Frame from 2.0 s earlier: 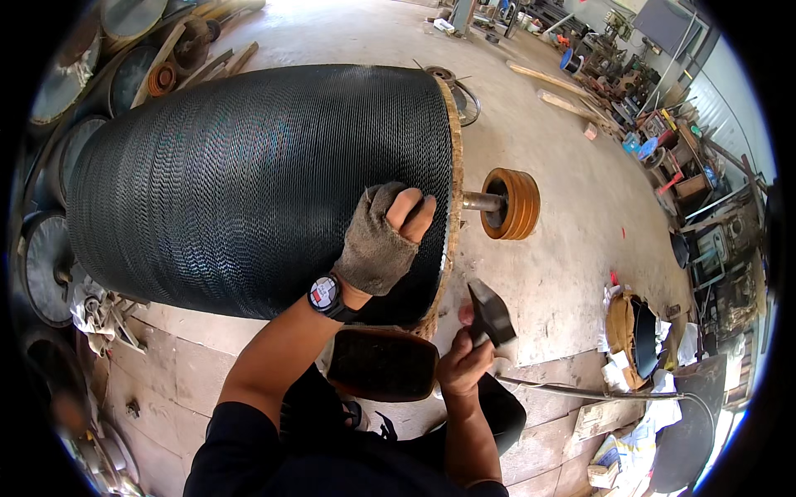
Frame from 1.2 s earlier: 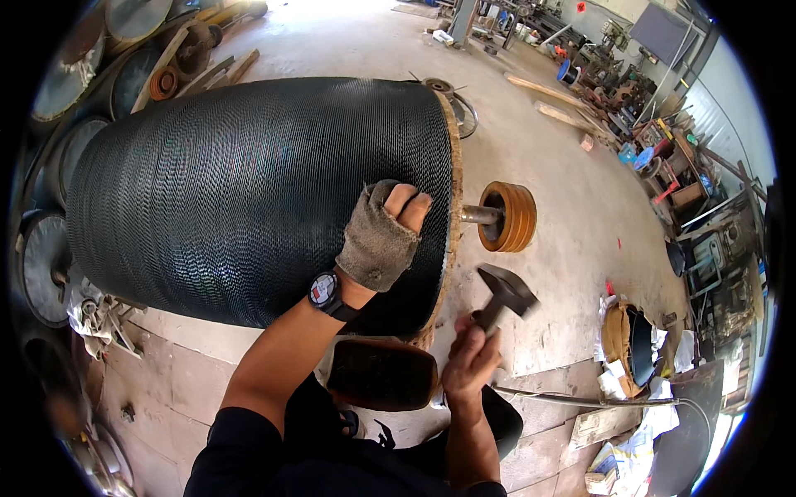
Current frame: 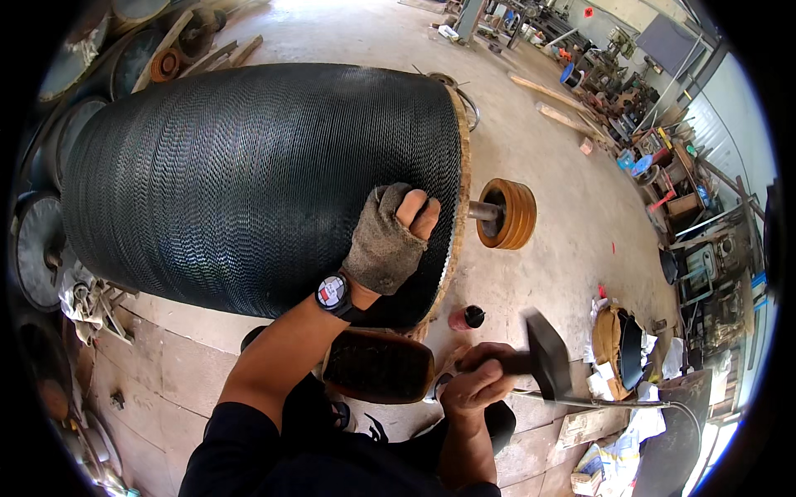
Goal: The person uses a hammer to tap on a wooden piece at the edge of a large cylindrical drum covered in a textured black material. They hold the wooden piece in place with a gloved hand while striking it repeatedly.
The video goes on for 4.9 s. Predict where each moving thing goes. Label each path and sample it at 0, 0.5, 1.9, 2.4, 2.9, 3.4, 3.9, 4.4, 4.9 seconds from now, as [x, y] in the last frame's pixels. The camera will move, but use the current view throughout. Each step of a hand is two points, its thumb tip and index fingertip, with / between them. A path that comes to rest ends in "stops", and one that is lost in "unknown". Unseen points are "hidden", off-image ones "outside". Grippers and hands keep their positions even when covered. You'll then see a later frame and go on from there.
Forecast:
steel hammer with wooden handle: [522, 362] [471, 299] [456, 309] [464, 297] [469, 295] [482, 313] [466, 305] [496, 334] [515, 350]
left hand: [422, 221]/[440, 202] [425, 225]/[445, 202] [433, 274]/[453, 236] [444, 264]/[457, 225] [443, 263]/[452, 211] [388, 377]/[394, 364] [391, 374]/[387, 364] [398, 317]/[413, 295] [384, 234]/[406, 215]
right hand: [491, 352]/[475, 351] [464, 325]/[460, 329] [443, 335]/[454, 330] [454, 327]/[459, 325] [459, 328]/[467, 327] [466, 329]/[469, 327] [460, 333]/[459, 331] [478, 350]/[470, 354] [478, 338]/[473, 339]

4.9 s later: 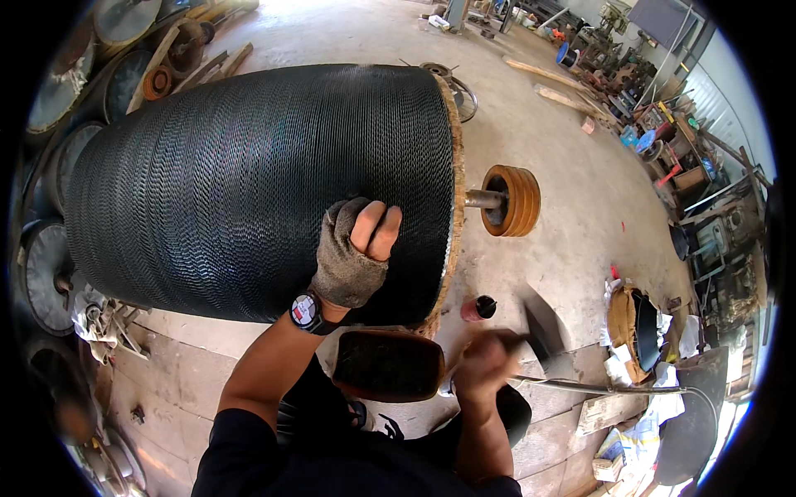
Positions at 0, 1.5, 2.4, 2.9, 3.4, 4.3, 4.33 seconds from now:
steel hammer with wooden handle: [525, 340] [466, 311] [468, 284] [467, 282] [505, 319] [468, 285] [469, 286]
left hand: [381, 231]/[400, 210] [383, 213]/[401, 181] [449, 257]/[458, 215] [421, 355]/[427, 330] [405, 374]/[403, 368] [405, 375]/[392, 373] [405, 375]/[392, 373]
right hand: [485, 331]/[481, 332] [456, 337]/[458, 341] [457, 316]/[466, 321] [460, 313]/[467, 314] [478, 333]/[470, 332] [461, 316]/[464, 318] [463, 319]/[465, 321]

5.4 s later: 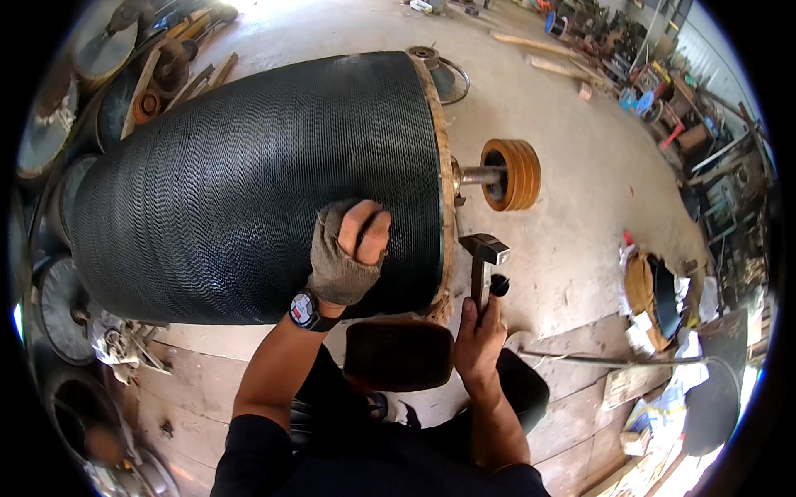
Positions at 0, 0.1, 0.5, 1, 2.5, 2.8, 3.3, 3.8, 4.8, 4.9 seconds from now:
steel hammer with wooden handle: [481, 273] [484, 292] [472, 291] [462, 287] [511, 315] [501, 304] [508, 300] [477, 295] [484, 247] [494, 255]
left hand: [374, 227]/[388, 214] [369, 220]/[383, 208] [428, 270]/[437, 249] [432, 260]/[453, 228] [415, 366]/[413, 359] [416, 360]/[414, 353] [415, 350]/[415, 335] [396, 263]/[404, 244] [387, 231]/[394, 217] [388, 231]/[394, 215]
right hand: [468, 305]/[479, 299] [467, 313]/[480, 306] [460, 322]/[474, 309] [455, 317]/[467, 318] [481, 324]/[481, 322] [485, 325]/[479, 326] [488, 317]/[484, 318] [471, 317]/[476, 316] [480, 278]/[481, 287] [488, 287]/[482, 299]

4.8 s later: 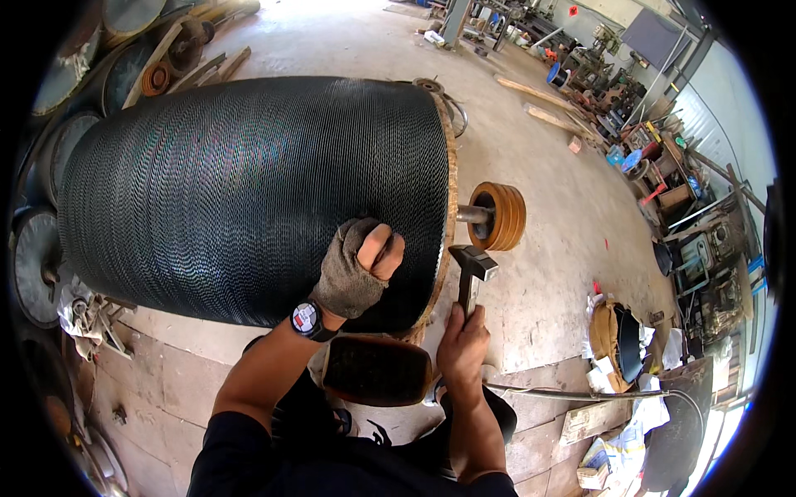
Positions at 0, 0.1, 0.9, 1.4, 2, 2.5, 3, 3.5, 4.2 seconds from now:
steel hammer with wooden handle: [469, 283] [478, 291] [473, 317] [451, 328] [451, 308] [478, 317] [450, 307] [492, 351] [503, 358]
left hand: [389, 256]/[401, 243] [390, 255]/[401, 242] [380, 243]/[397, 228] [418, 289]/[434, 277] [430, 277]/[445, 248] [428, 305]/[426, 251] [370, 378]/[367, 373] [367, 378]/[371, 366] [380, 260]/[401, 244]
right hand: [462, 310]/[461, 319] [470, 319]/[462, 329] [458, 341]/[461, 348] [444, 353]/[444, 366] [440, 339]/[450, 329] [460, 337]/[466, 333] [447, 337]/[453, 340] [458, 346]/[457, 344] [467, 354]/[462, 351]

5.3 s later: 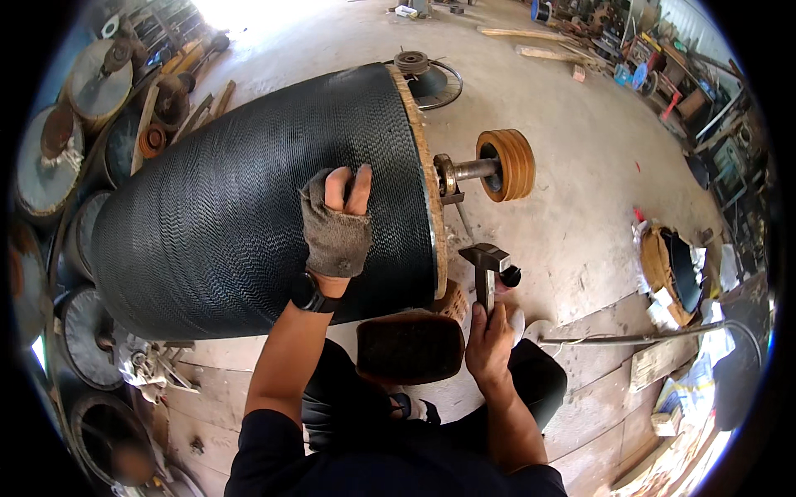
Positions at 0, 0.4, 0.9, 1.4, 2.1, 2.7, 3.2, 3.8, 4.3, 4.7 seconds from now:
steel hammer with wooden handle: [485, 280] [472, 275] [466, 258] [505, 281] [472, 262] [544, 319] [482, 254] [485, 290] [470, 277] [469, 264]
left hand: [356, 203]/[368, 170] [421, 246]/[429, 213] [436, 235]/[427, 186] [434, 307]/[424, 274] [430, 363]/[429, 356] [433, 364]/[434, 359] [417, 304]/[421, 283] [356, 215]/[372, 189] [422, 252]/[433, 222] [437, 238]/[434, 197]
right hand: [476, 307]/[482, 314] [466, 307]/[476, 300] [462, 294]/[475, 289] [481, 299]/[488, 284] [474, 296]/[477, 294] [499, 306]/[493, 303] [474, 294]/[479, 300] [474, 310]/[488, 301] [468, 308]/[477, 311] [466, 303]/[478, 289]

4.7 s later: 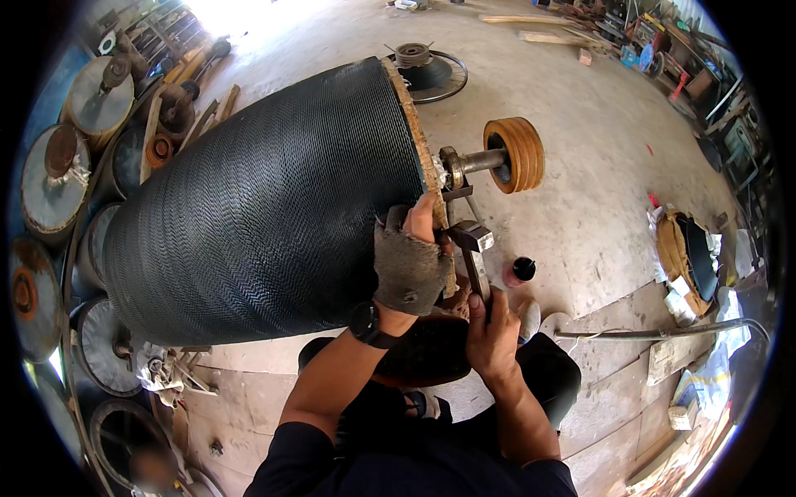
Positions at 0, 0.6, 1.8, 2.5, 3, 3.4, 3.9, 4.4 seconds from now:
steel hammer with wooden handle: [475, 261] [507, 282] [482, 259] [497, 265] [505, 276] [481, 288] [476, 274] [479, 267]
large black textured drum with wooden rim and pulley: [277, 211] [277, 211] [277, 211] [267, 223] [265, 220] [270, 215] stops
left hand: [439, 236]/[433, 194] [442, 324]/[432, 290] [425, 318]/[425, 302] [372, 232]/[379, 211] [362, 223]/[372, 192] [411, 250]/[418, 227] [436, 250]/[434, 212] [440, 257]/[420, 212]
right hand: [474, 301]/[485, 286] [483, 298]/[489, 295] [481, 294]/[487, 298] [489, 297]/[493, 287] [492, 309]/[497, 313] [477, 322]/[484, 323] [474, 310]/[481, 310] [478, 305]/[487, 302]

